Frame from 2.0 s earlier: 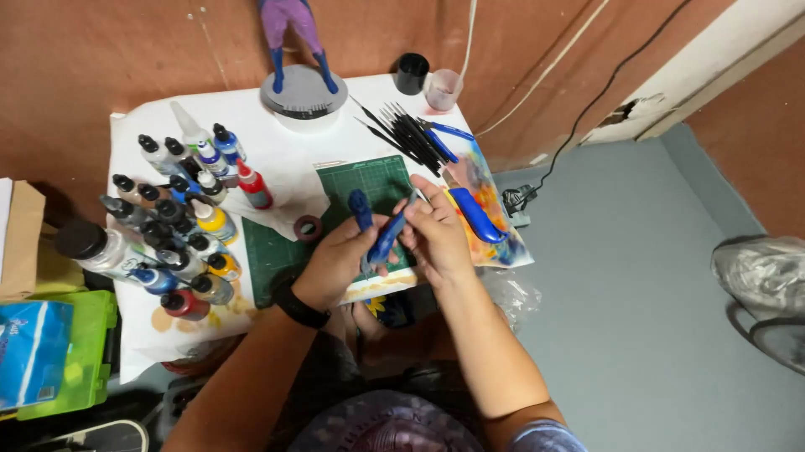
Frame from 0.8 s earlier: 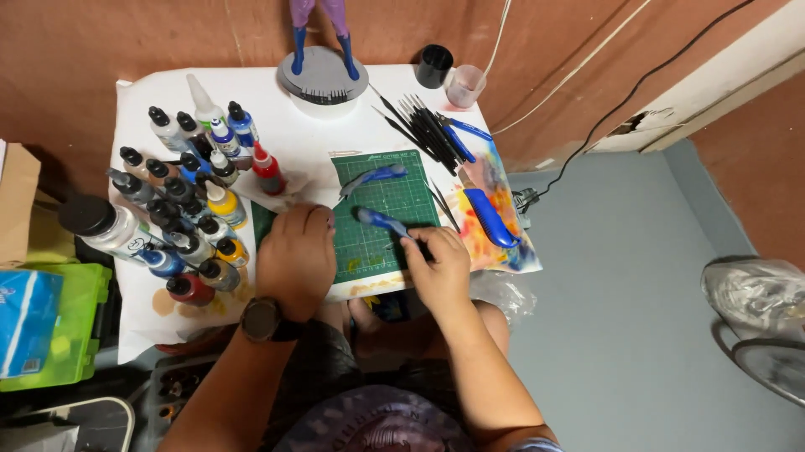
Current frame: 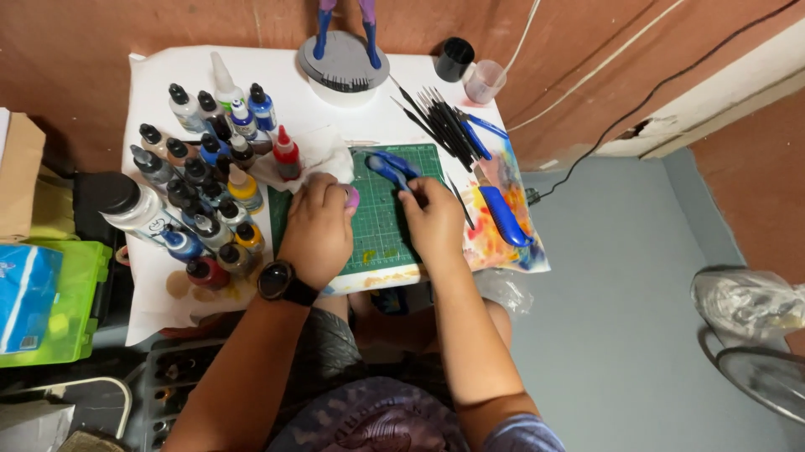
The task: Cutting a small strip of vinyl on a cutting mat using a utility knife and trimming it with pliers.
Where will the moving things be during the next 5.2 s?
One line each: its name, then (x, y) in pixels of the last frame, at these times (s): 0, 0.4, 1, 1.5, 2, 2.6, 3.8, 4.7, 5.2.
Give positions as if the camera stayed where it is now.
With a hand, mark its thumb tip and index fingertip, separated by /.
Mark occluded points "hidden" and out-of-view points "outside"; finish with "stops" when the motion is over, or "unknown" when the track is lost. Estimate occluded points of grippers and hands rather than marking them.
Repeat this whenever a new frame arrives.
blue figurine arm: (390, 173) (383, 204) (313, 217) (313, 217) hidden hidden hidden hidden hidden
purple tape roll: (347, 197) (335, 215) (358, 241) (402, 220) (380, 208) (382, 211) (366, 219) stops
blue utility knife: (501, 213) (501, 213) (501, 213) (501, 213) (501, 213) (501, 213) (498, 200) (401, 226) (413, 241)
left hand: (356, 202)/(341, 201) (337, 228)/(331, 227) (358, 257)/(356, 248) (408, 235)/(395, 226) (385, 205)/(361, 224) (388, 211)/(356, 217) (373, 227)/(359, 221) stops
right hand: (400, 195)/(410, 187) (404, 231)/(414, 221) (380, 234)/(371, 224) (417, 207)/(419, 213) (427, 187)/(434, 189) (425, 213)/(427, 185) (493, 214)/(510, 204) (412, 251)/(406, 225) (422, 273)/(414, 241)

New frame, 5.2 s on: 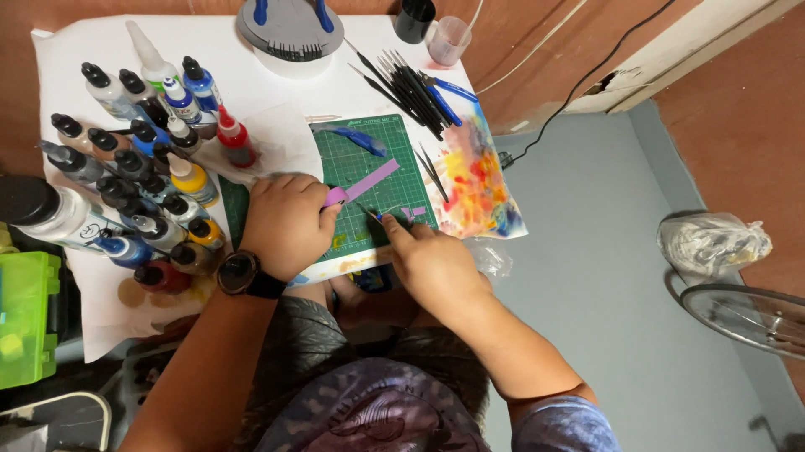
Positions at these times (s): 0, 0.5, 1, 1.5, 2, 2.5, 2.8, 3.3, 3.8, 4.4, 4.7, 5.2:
purple tape roll: (332, 197) (328, 198) (329, 187) (319, 180) (309, 173) (300, 167) (297, 166) (315, 150) (332, 134) stops
blue utility knife: (384, 221) (394, 173) (377, 170) (446, 170) (435, 188) (393, 156) (322, 137) (418, 135) (410, 200) (392, 194) (401, 203) (430, 168)
left hand: (336, 208)/(322, 206) (333, 207)/(318, 204) (337, 197)/(319, 192) (318, 179)/(300, 159) (335, 146)/(351, 132) (312, 180)/(295, 174) (302, 175)/(288, 172) (332, 134)/(330, 134) (355, 206)/(341, 191) (364, 210)/(343, 193) stops
right hand: (396, 253)/(385, 220) (411, 184)/(399, 170) (388, 166)/(373, 158) (449, 182)/(445, 162) (438, 208)/(435, 181) (395, 174)/(396, 147) (326, 140)/(315, 125) (425, 160)/(428, 131) (417, 229)/(412, 196) (406, 227)/(396, 196) (415, 237)/(404, 206) (437, 180)/(431, 162)

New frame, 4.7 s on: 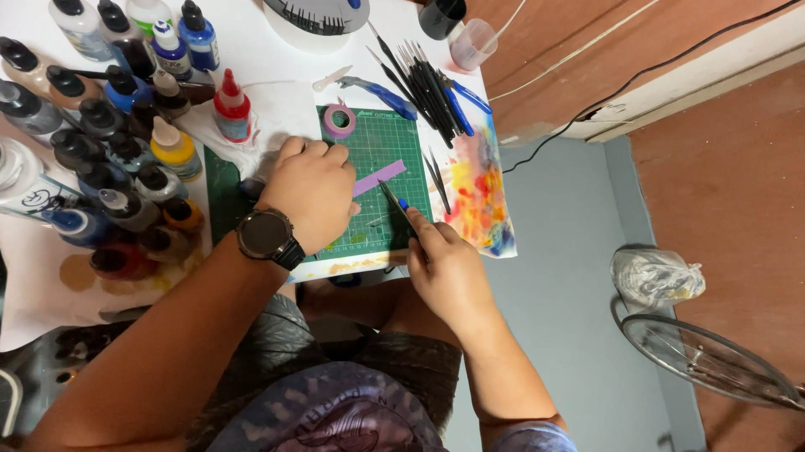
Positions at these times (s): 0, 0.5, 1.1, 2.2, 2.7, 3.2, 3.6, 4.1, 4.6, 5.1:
blue utility knife: (404, 208) (442, 176) (391, 162) (389, 161) (398, 158) (413, 152) (425, 148) (448, 140) (484, 151) (468, 171)
right hand: (411, 246)/(405, 212) (446, 190)/(442, 170) (403, 163)/(397, 153) (401, 161)/(392, 153) (410, 158)/(401, 147) (421, 153)/(413, 142) (435, 153)/(426, 141) (454, 148)/(449, 134) (490, 172)/(497, 149) (479, 181)/(483, 170)

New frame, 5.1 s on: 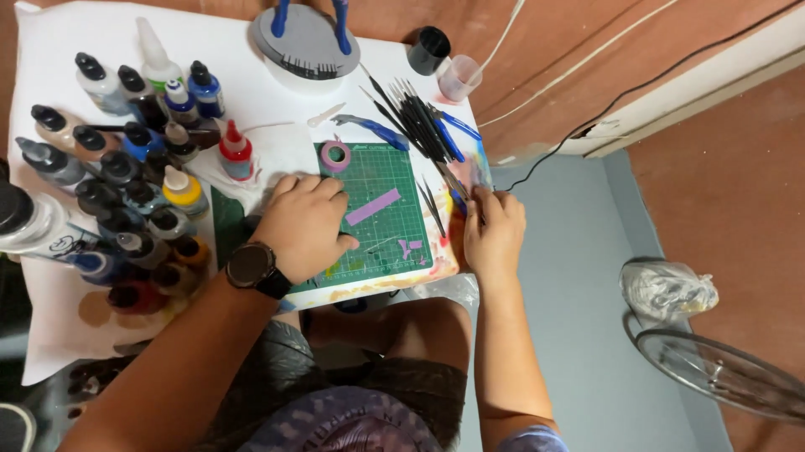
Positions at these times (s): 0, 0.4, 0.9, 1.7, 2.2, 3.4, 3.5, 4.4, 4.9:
blue figurine arm: (256, 222) (256, 222) (256, 222) (256, 222) (256, 222) (256, 222) (258, 221) (417, 134) (404, 132)
blue utility knife: (460, 195) (471, 214) stops
small purple tape piece: hidden hidden hidden hidden hidden (369, 222) (369, 222) (502, 104) (460, 74)
left hand: (352, 241)/(343, 200) (354, 246)/(345, 205) (360, 242)/(341, 212) (360, 241)/(341, 212) (360, 242)/(341, 212) (316, 243)/(287, 226) (322, 249)/(282, 229) (417, 166)/(420, 142) (405, 157)/(412, 149)
right hand: (472, 203)/(476, 192) (403, 189)/(393, 184) (404, 192)/(398, 190) (404, 191)/(400, 190) (406, 191)/(409, 190) (381, 239)/(383, 222) (378, 241)/(382, 225) (452, 152)/(485, 122) (419, 124)/(453, 93)

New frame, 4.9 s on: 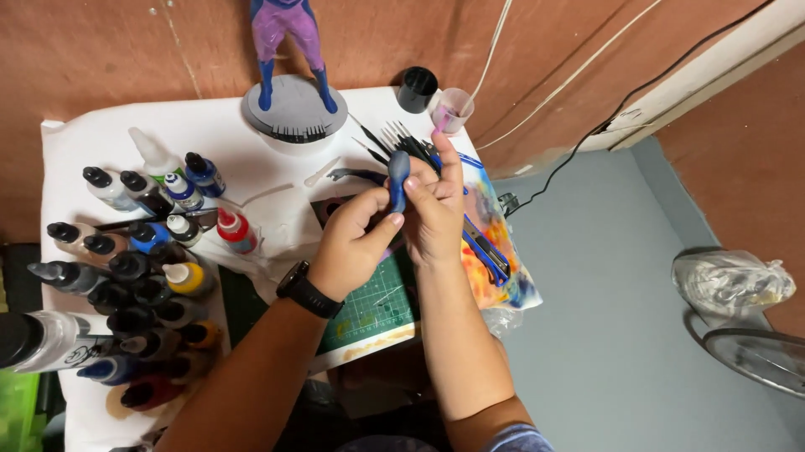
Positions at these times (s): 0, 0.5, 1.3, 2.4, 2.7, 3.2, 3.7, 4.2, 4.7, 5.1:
blue figurine arm: (398, 183) (372, 179) (353, 177) (338, 176) (348, 178) (358, 167) (370, 174) (374, 171) stops
small purple tape piece: (441, 122) (431, 182) (403, 183) (372, 203) (372, 191) (398, 190) (406, 184) (401, 188) (390, 183) (384, 186)
left hand: (399, 213)/(405, 204) (369, 199)/(389, 187) (379, 203)/(373, 185) (357, 189)/(359, 189) (367, 191)/(370, 187) (352, 184)/(362, 176) (361, 194)/(376, 195) (371, 197)/(376, 184) (361, 196)/(373, 181) (362, 199)/(374, 182)
right hand: (408, 179)/(439, 140) (432, 178)/(428, 180) (407, 182)/(405, 193) (384, 186)/(381, 180) (374, 194)/(374, 194) (402, 182)/(400, 188) (412, 181)/(408, 180) (405, 181)/(401, 185) (394, 185)/(392, 189) (388, 185)/(387, 194)

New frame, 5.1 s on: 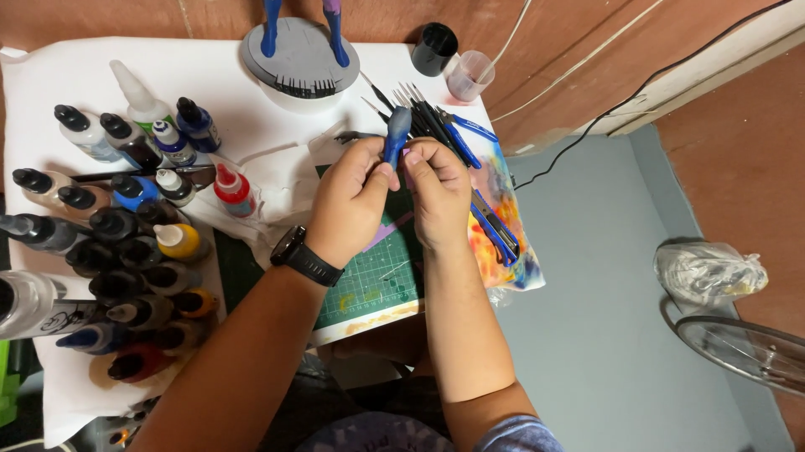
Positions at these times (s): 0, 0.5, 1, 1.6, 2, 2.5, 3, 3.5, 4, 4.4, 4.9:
right hand: (411, 152)/(409, 161) (406, 153)/(406, 166) (407, 151)/(407, 165) (407, 152)/(408, 163) (409, 151)/(410, 162) (409, 152)/(412, 163) (411, 153)/(407, 161) (394, 163)/(398, 172) (404, 155)/(404, 172) stops

